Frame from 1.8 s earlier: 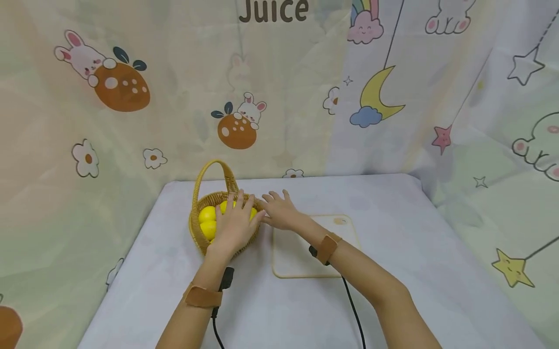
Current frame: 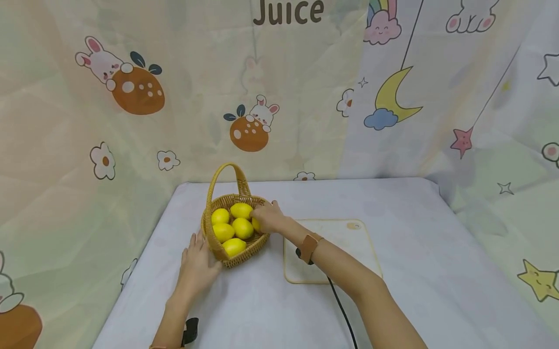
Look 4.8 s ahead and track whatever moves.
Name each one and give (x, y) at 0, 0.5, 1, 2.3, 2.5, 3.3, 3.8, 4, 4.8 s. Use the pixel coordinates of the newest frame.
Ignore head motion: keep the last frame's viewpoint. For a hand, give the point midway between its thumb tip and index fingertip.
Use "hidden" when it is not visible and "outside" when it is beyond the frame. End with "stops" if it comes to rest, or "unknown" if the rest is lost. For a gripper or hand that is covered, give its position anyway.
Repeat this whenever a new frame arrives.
yellow lemon: (258, 224) (258, 224) (262, 210) (295, 230) stops
left hand: (212, 248) (223, 249) stops
right hand: (257, 225) (257, 226) (260, 212) (295, 231) (295, 231) (279, 218) (248, 224) (240, 229) (236, 232)

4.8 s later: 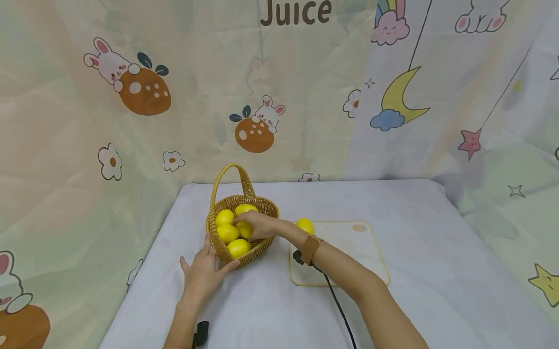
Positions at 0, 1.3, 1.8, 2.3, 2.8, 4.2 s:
yellow lemon: (245, 230) (256, 220) (286, 211) (311, 210) (324, 219) (328, 229)
right hand: (242, 233) (253, 222) (282, 214) (309, 213) (322, 221) (326, 230)

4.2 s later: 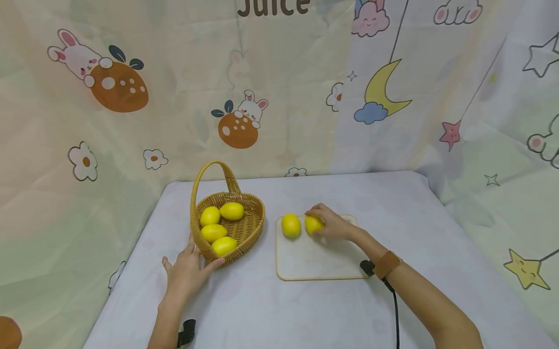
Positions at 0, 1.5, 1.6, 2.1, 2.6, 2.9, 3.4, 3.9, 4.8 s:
yellow lemon: (224, 246) (224, 246) (224, 246) (224, 246) (221, 245) (221, 244) (222, 235) (235, 223) (335, 209)
right hand: (312, 225) (252, 213) (242, 215) (215, 242) (219, 246) (217, 250) (219, 237) (233, 223) (336, 209)

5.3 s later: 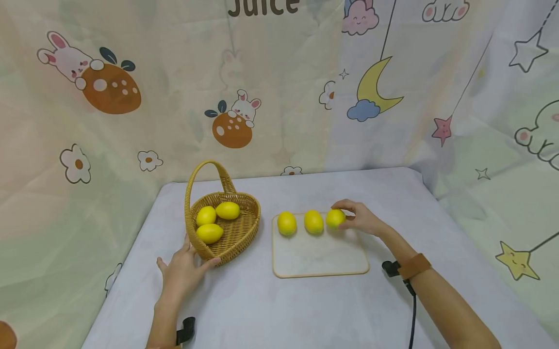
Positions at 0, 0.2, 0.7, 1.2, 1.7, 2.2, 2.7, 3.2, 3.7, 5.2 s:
right hand: (337, 218) (335, 221) (335, 222) (334, 222) (335, 219) (323, 206) (268, 207) (225, 223) (206, 232) (210, 236)

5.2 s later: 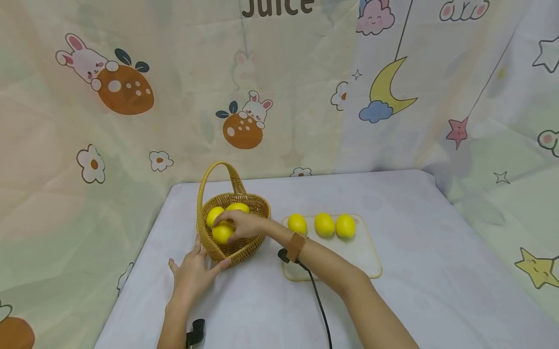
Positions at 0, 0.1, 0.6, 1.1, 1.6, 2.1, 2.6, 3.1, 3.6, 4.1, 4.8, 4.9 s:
yellow lemon: (223, 233) (224, 229) (237, 214) (259, 207) (279, 210) (295, 223) (304, 251) (304, 258) (299, 258) stops
right hand: (221, 237) (221, 232) (235, 216) (258, 208) (279, 211) (296, 225) (304, 255) (301, 260) (301, 255) (288, 227) (228, 207) (221, 207)

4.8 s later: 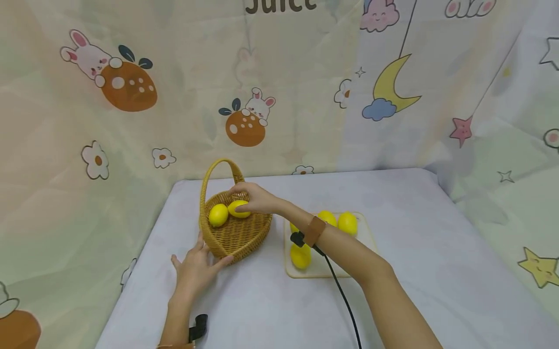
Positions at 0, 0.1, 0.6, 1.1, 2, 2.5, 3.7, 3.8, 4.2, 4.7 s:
yellow lemon: (218, 215) (218, 215) (217, 215) (216, 218) (216, 222) (233, 202) (296, 201) (300, 205) (319, 221) (329, 238)
right hand: (230, 204) (224, 205) (209, 212) (212, 221) (213, 228) (228, 207) (292, 206) (295, 209) (317, 225) (326, 243)

